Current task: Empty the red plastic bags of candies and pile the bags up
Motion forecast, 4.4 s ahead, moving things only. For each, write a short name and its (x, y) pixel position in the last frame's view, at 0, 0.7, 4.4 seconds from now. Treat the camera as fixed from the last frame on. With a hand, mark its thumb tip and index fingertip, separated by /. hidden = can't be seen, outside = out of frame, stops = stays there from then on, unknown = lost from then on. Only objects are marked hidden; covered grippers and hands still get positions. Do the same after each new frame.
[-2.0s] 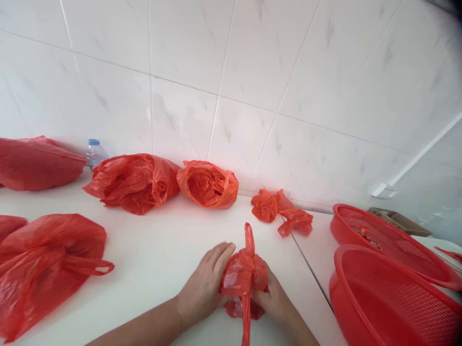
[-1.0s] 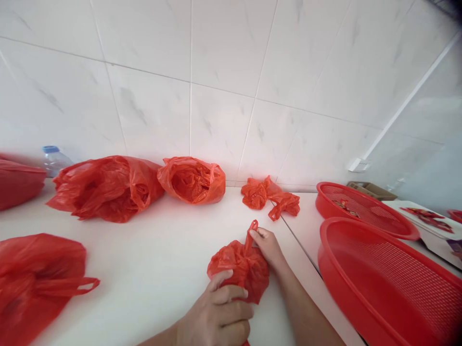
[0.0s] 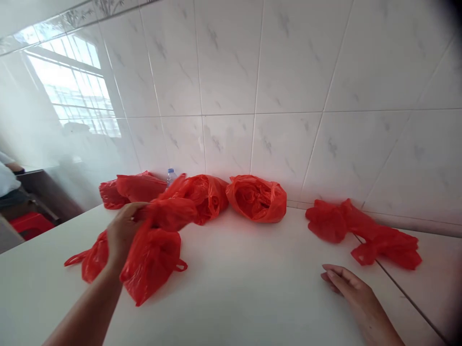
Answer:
red plastic bag with handles: (386, 244) (386, 244) (294, 301)
left hand: (146, 216)/(149, 205) (270, 278)/(282, 260) (310, 341)/(324, 322)
right hand: (327, 271)/(323, 267) (345, 265)/(343, 253) (324, 286)/(315, 268)

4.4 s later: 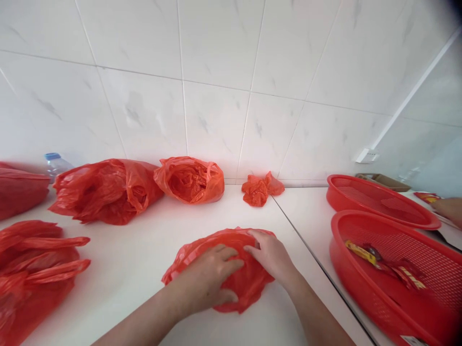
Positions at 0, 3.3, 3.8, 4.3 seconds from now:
red plastic bag with handles: (227, 267) hidden hidden (239, 272)
handful of red wrapped candies: (401, 271) hidden hidden (367, 231)

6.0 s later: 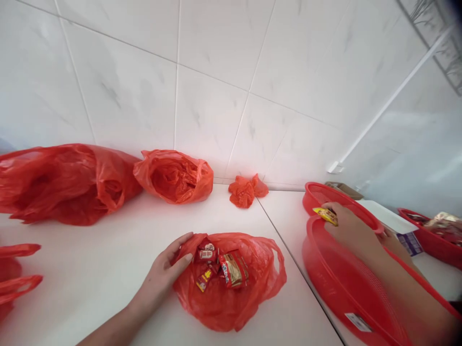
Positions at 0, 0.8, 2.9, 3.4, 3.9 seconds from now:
red plastic bag with handles: (227, 284) (223, 287) (227, 280) (227, 280) (211, 271)
yellow wrapped candy bar: hidden (236, 253) (344, 273) hidden hidden
left hand: (192, 249)/(193, 233) (191, 253)/(192, 234) (190, 260)/(192, 235) stops

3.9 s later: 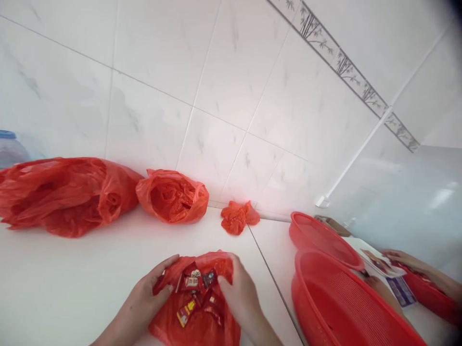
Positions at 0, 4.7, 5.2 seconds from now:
red plastic bag with handles: (196, 303) (204, 291) (208, 286)
handful of red wrapped candies: (196, 293) (206, 294) (211, 276)
right hand: (225, 279)/(227, 256) (212, 289)/(204, 282) (257, 258)/(252, 250)

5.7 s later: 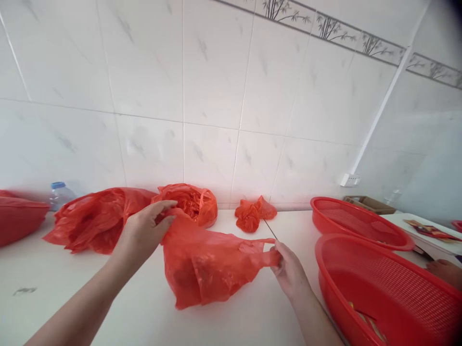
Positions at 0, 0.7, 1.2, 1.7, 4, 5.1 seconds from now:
red plastic bag with handles: (209, 264) (225, 268) (227, 279) (231, 279) (12, 291) (12, 291)
crumpled red plastic bag: (248, 216) (248, 216) (248, 216) (248, 216) (248, 216) (237, 232)
left hand: (175, 217)/(176, 206) (197, 205)/(208, 198) (237, 243)/(244, 225) (220, 229)/(219, 236) unknown
right hand: (276, 241)/(276, 250) (279, 205)/(266, 214) (232, 225)/(231, 242) unknown

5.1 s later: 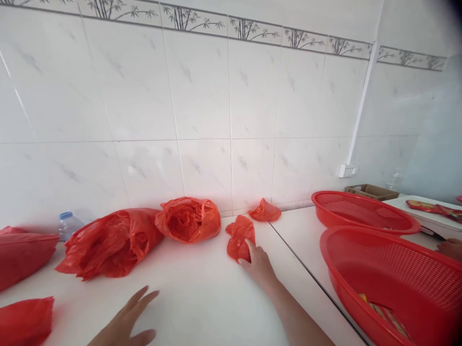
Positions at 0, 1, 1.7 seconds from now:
crumpled red plastic bag: (240, 238) (225, 255) (231, 247)
left hand: (158, 324)/(164, 289) (213, 257)/(208, 249) (224, 262)/(220, 266)
right hand: (244, 260)/(244, 245) (252, 259)/(254, 266) (256, 268)/(257, 267)

